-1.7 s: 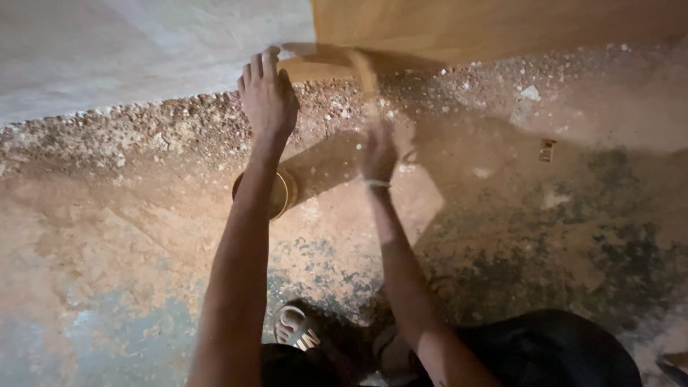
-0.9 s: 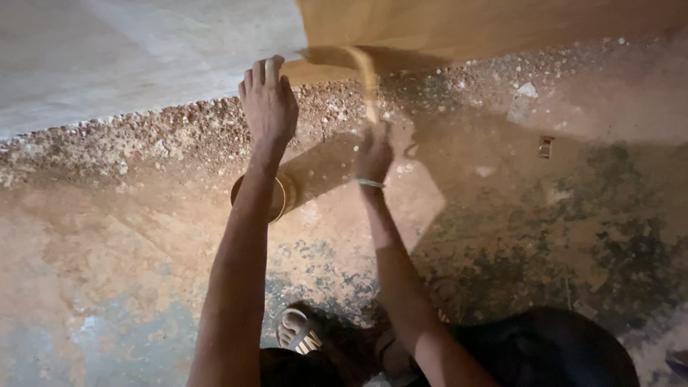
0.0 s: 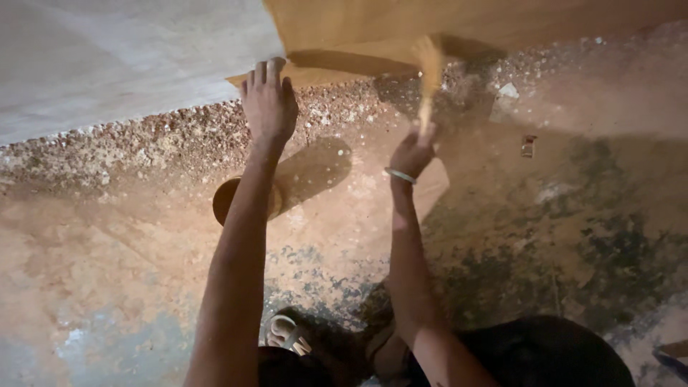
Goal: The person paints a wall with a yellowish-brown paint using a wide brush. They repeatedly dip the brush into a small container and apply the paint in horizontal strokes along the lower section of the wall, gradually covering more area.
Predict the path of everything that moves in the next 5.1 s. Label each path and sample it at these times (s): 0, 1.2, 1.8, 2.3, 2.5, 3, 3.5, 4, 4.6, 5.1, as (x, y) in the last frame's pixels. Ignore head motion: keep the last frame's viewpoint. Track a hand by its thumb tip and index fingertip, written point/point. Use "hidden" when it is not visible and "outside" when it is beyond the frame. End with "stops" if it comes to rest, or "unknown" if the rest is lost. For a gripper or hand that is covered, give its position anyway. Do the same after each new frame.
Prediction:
wide paint brush: (429, 84) (335, 128) (401, 87) (419, 86) (424, 85) (297, 108) (226, 133) (291, 184) (303, 185) (298, 185)
small paint container: (239, 202) (239, 202) (239, 202) (239, 202) (239, 202) (239, 202) (239, 202) (250, 199) (258, 205) (263, 202)
left hand: (287, 78)/(280, 61) (330, 71)/(327, 57) (326, 88)/(320, 66) (280, 87)/(274, 69) (269, 94)/(263, 77) (202, 130)/(207, 131) (232, 152)/(231, 150) (254, 166)/(251, 174) (263, 176)/(261, 176) (266, 174)/(267, 171)
right hand: (418, 122)/(425, 118) (348, 146)/(353, 130) (393, 118)/(403, 110) (408, 123)/(421, 119) (413, 115)/(420, 118) (320, 148)/(321, 132) (277, 121)/(247, 113) (318, 182)/(305, 174) (323, 189)/(316, 184) (321, 186)/(298, 178)

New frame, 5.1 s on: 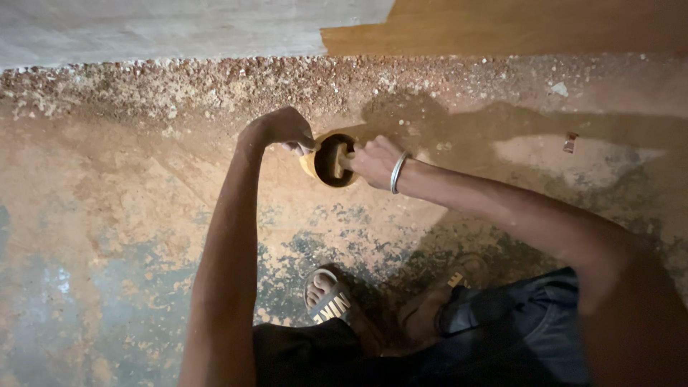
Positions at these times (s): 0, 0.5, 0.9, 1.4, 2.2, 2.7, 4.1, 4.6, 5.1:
wide paint brush: (343, 160) (345, 160) (353, 159) (359, 157) (352, 154) (369, 151) (359, 148) (354, 148) (369, 150)
small paint container: (332, 159) (333, 160) (328, 154) stops
left hand: (312, 145)/(311, 144) (314, 147)/(309, 146) (308, 144)/(302, 140) (293, 143)/(290, 139) (300, 146)/(297, 142) (300, 145)/(296, 140) (301, 143)/(301, 139) (306, 142)/(303, 136) (298, 141)/(294, 142)
right hand: (365, 164)/(344, 153) (365, 165)/(353, 160) (395, 164)/(365, 150) (404, 162)/(373, 151) (380, 151)/(379, 155) (400, 141)/(395, 149) (397, 146)/(393, 144) (384, 149)/(377, 141) (403, 152)/(395, 141)

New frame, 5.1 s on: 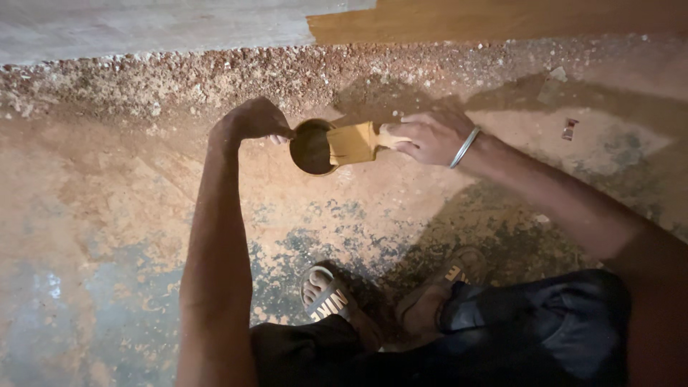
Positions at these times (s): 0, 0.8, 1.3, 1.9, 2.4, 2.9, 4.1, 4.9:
wide paint brush: (363, 142) (397, 57) (383, 65) outside (387, 68) outside (390, 55) (374, 40)
left hand: (290, 135)/(286, 135) (300, 104)/(293, 100) (327, 57)/(344, 36) (330, 48)/(347, 20) (335, 40)/(353, 2) (334, 40)/(351, 5) outside outside
right hand: (397, 144)/(390, 133) (419, 90)/(424, 80) (380, 98)/(380, 98) (432, 29)/(416, 54) (387, 94)/(383, 101) (448, 38)/(431, 28) (392, 67)/(388, 78) (374, 54)/(372, 65)

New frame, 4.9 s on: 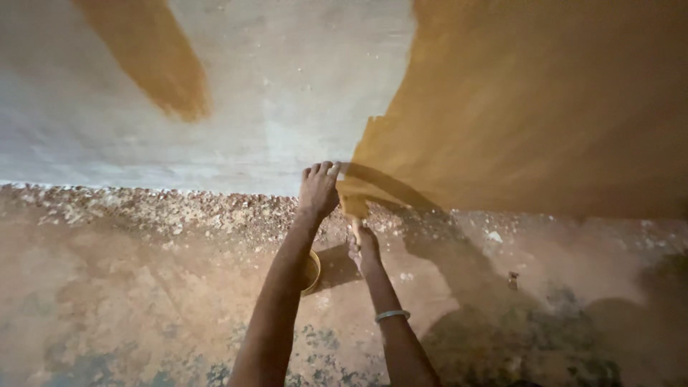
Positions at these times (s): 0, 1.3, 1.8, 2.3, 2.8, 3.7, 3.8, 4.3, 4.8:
wide paint brush: (355, 211) (370, 182) (383, 165) (359, 216) (391, 158) (362, 196) (354, 218) (389, 162) (348, 210)
right hand: (355, 219)/(353, 227) (371, 206)/(367, 201) (387, 196)/(375, 197) (361, 222)/(358, 234) (392, 196)/(381, 193) (363, 215)/(360, 216) (355, 229)/(350, 235) (388, 202)/(379, 196) (353, 225)/(347, 229)

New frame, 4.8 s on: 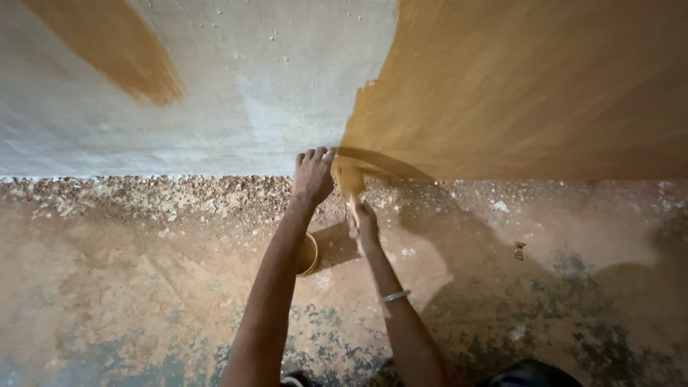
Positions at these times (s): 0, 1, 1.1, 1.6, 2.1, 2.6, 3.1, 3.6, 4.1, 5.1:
wide paint brush: (351, 187) (407, 116) (408, 104) (376, 155) (367, 184) (438, 76) (367, 176) (405, 98) (420, 91) outside
left hand: (325, 170)/(331, 148) (334, 154)/(338, 128) (335, 146)/(338, 116) (341, 127)/(342, 88) (343, 126)/(339, 85) (347, 121)/(355, 72) (345, 114)/(351, 58) (347, 117)/(351, 64) (339, 117)/(350, 67) (340, 111)/(353, 67)
right hand: (357, 202)/(352, 207) (411, 170)/(396, 169) (408, 157)/(395, 153) (380, 181)/(373, 191) (368, 200)/(361, 207) (436, 141)/(421, 129) (368, 192)/(365, 202) (407, 141)/(392, 143) (428, 146)/(406, 142) (487, 52)/(458, 44)

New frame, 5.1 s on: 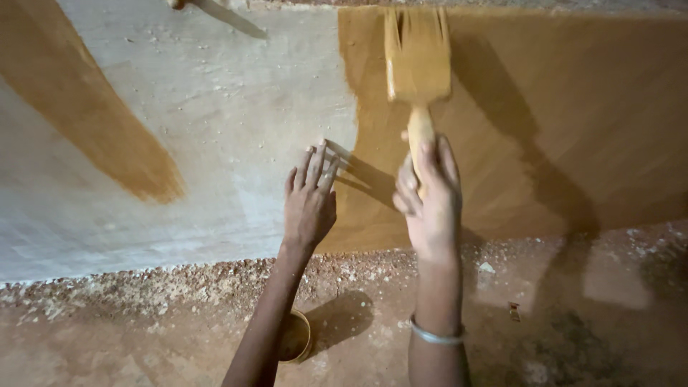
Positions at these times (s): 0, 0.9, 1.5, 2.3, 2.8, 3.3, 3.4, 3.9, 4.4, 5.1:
wide paint brush: (418, 84) (417, 82) (364, 211) (355, 223) (349, 252) (365, 198) (351, 225) (367, 185) (359, 222) (362, 225)
left hand: (326, 194)/(334, 160) (323, 191)/(330, 154) (315, 193)/(331, 160) (300, 218)/(328, 182) (299, 227)/(323, 191) (298, 227)/(322, 192) (301, 228)/(322, 194) (299, 224)/(323, 189) (302, 239)/(325, 202) (309, 239)/(326, 205)
right hand: (427, 148)/(406, 142) (429, 149)/(407, 145) (369, 235)/(363, 238) (362, 246)/(357, 259) (350, 266)/(347, 267) (368, 241)/(364, 234) (356, 253)/(353, 254) (371, 230)/(364, 225) (368, 253)/(358, 253) (370, 255)/(364, 253)

